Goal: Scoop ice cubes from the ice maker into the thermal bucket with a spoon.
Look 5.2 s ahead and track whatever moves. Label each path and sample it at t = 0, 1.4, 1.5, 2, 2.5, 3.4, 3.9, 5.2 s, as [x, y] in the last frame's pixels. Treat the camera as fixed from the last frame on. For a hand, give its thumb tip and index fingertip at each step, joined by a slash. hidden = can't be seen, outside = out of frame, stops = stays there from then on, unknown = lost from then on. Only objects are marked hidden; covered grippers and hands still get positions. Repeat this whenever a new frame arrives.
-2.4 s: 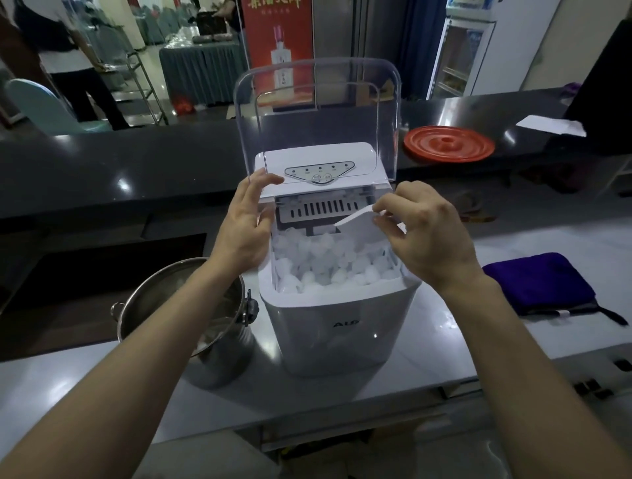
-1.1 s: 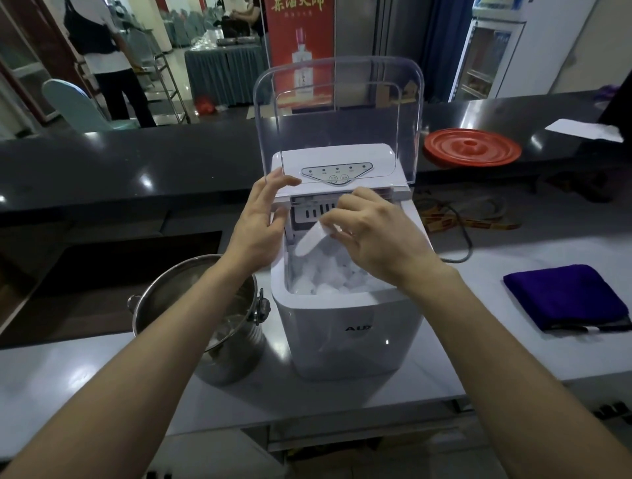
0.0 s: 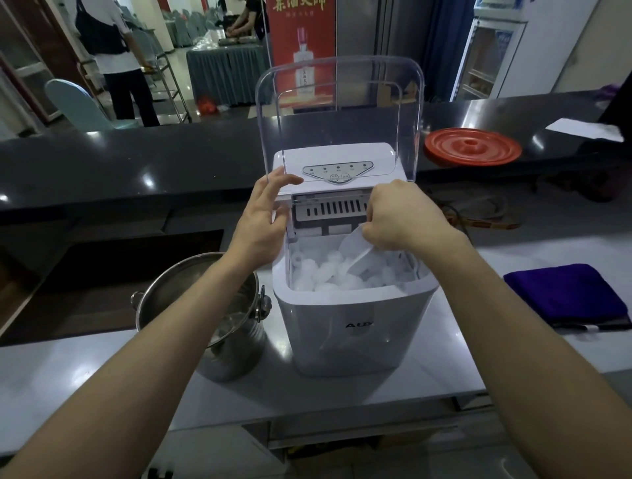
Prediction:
white plastic ice scoop: [357, 253] [341, 265] [342, 266] [338, 262] [337, 262] [331, 257] [333, 242] [212, 237]
left hand: [282, 206]/[302, 180] [282, 207]/[302, 181] [282, 207]/[303, 181] [281, 207]/[303, 181] [282, 206]/[302, 181] [281, 206]/[302, 181] [280, 207]/[302, 182] [172, 264]/[176, 255]
right hand: [372, 225]/[374, 227] [361, 238]/[366, 248] [356, 244]/[360, 250] [357, 238]/[354, 241] [360, 235]/[354, 238] [365, 237]/[358, 237] [371, 226]/[368, 230] [253, 227]/[253, 232]

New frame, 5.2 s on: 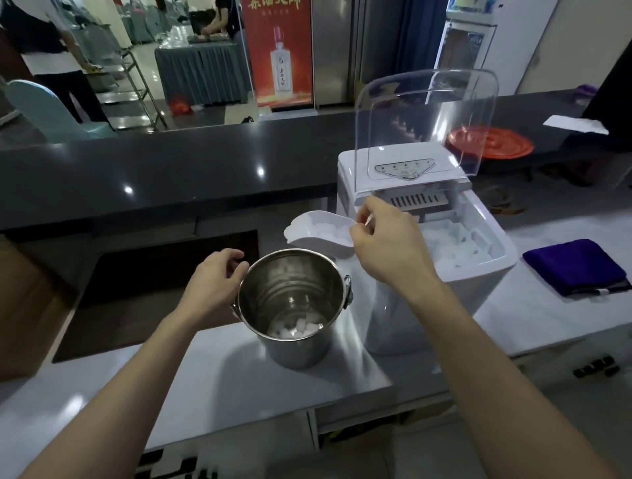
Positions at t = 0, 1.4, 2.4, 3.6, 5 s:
white plastic ice scoop: [321, 232] [275, 297] [302, 266] [442, 228] [436, 251]
left hand: [247, 263]/[244, 254] [251, 269]/[261, 266] [263, 262]/[268, 255] [373, 210]/[365, 198] [362, 190]/[359, 189]
right hand: [361, 220]/[360, 225] [304, 285]/[303, 289] [325, 252]/[327, 259] [459, 212]/[464, 213] [442, 225]/[436, 230]

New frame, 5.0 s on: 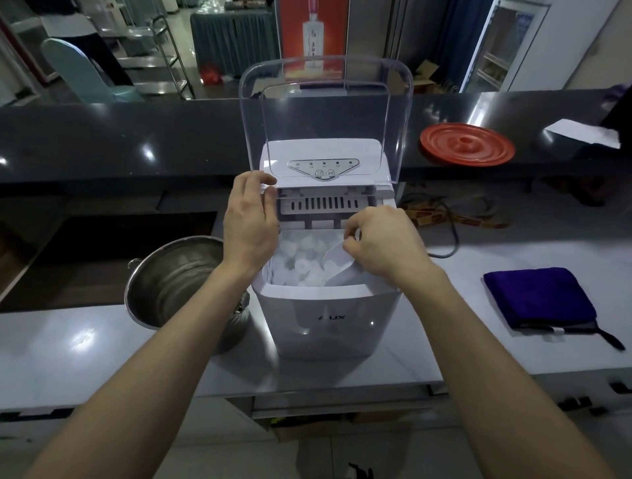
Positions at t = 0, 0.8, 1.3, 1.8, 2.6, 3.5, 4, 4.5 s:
white plastic ice scoop: [341, 263] [320, 255] [310, 262] [308, 248] [319, 217] [245, 204] [200, 248] [191, 258]
stainless steel bucket: [188, 291] [188, 291] [188, 291] [188, 291] [188, 291] [188, 291] [180, 295] [172, 291]
left hand: [268, 187]/[272, 185] [261, 190]/[269, 184] [255, 201]/[268, 182] [251, 210]/[269, 183] [250, 210]/[267, 182] [197, 206]/[207, 196] [176, 243]/[175, 260] [171, 241]/[178, 248]
right hand: [352, 235]/[347, 240] [341, 231]/[333, 233] [336, 249]/[340, 255] [340, 240]/[338, 245] [356, 210]/[354, 216] [282, 204]/[281, 214] [227, 251]/[225, 259] [216, 264]/[216, 269]

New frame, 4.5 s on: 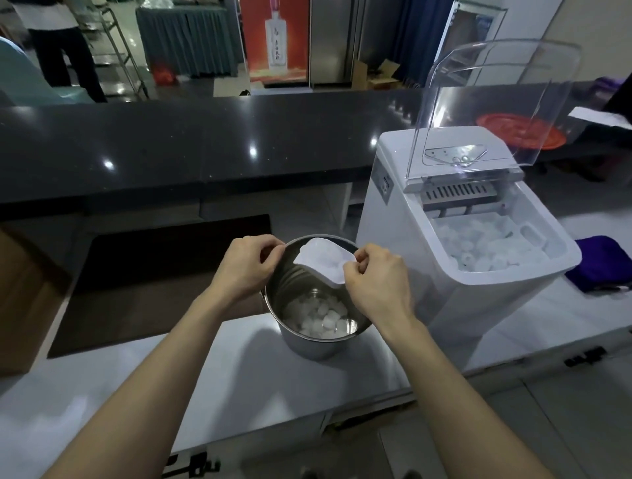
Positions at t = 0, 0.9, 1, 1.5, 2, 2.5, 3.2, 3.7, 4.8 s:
white plastic ice scoop: [324, 260] [314, 281] [314, 281] [330, 283] [337, 282] [412, 230] [516, 222] [517, 207] [496, 210]
stainless steel bucket: [320, 296] [325, 297] [325, 296] [328, 305] stops
left hand: [281, 246]/[287, 252] [288, 245]/[295, 245] [287, 244]/[294, 246] [291, 253]/[297, 256] [287, 246]/[294, 248] [337, 215]/[344, 214] [419, 193]/[428, 176] [398, 192]/[414, 186] [395, 192]/[414, 186]
right hand: [356, 263]/[354, 268] [341, 275]/[344, 286] [341, 273]/[344, 282] [349, 268]/[354, 275] [355, 266]/[359, 270] [446, 204]/[450, 211] [538, 210]/[530, 200] [537, 195]/[518, 183] [511, 198]/[494, 194]

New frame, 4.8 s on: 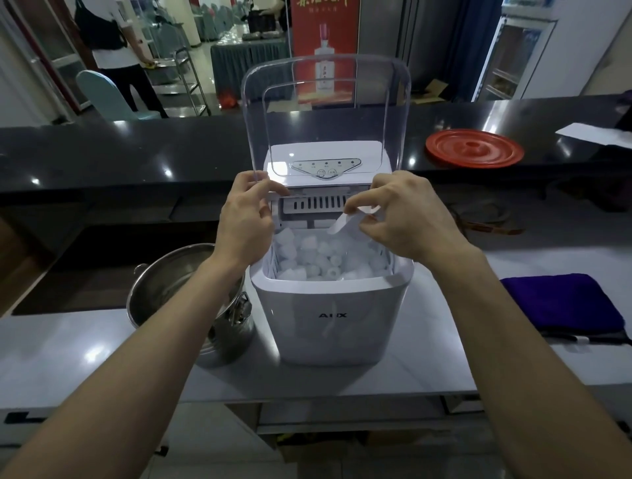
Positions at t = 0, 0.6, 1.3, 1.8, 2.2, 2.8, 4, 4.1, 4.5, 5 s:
white plastic ice scoop: [346, 223] [356, 219] [350, 226] [349, 233] [354, 237] [348, 246] [329, 251] [324, 252] [325, 251] [317, 251]
right hand: [361, 212]/[345, 207] [367, 204]/[356, 193] [368, 211]/[349, 199] [368, 217]/[356, 214] [364, 220]/[366, 217] [352, 224]/[360, 224] [352, 223]/[357, 223] [353, 221]/[356, 225] [352, 231]/[356, 235] [348, 238]/[339, 237]

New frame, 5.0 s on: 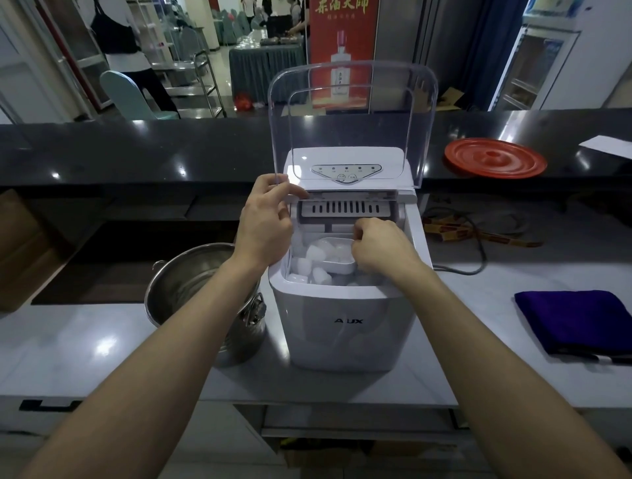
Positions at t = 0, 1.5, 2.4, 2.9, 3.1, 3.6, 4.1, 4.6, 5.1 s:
white plastic ice scoop: [334, 256] [340, 217] [222, 237] [221, 264] [222, 276] [215, 288] [212, 284] [251, 219] [345, 237]
left hand: [282, 203]/[303, 199] [277, 215]/[296, 179] [201, 254]/[200, 261] [201, 250]/[203, 253] [202, 250]/[204, 254] [202, 251]/[206, 253] [207, 245]/[215, 246] [227, 241]/[236, 230] [279, 207]/[277, 195]
right hand: [366, 243]/[356, 242] [384, 222]/[376, 222] [258, 243]/[251, 247] [256, 270]/[249, 274] [255, 280]/[250, 280] [246, 290]/[242, 283] [243, 272]/[238, 275] [282, 208]/[282, 219] [372, 218]/[376, 227]

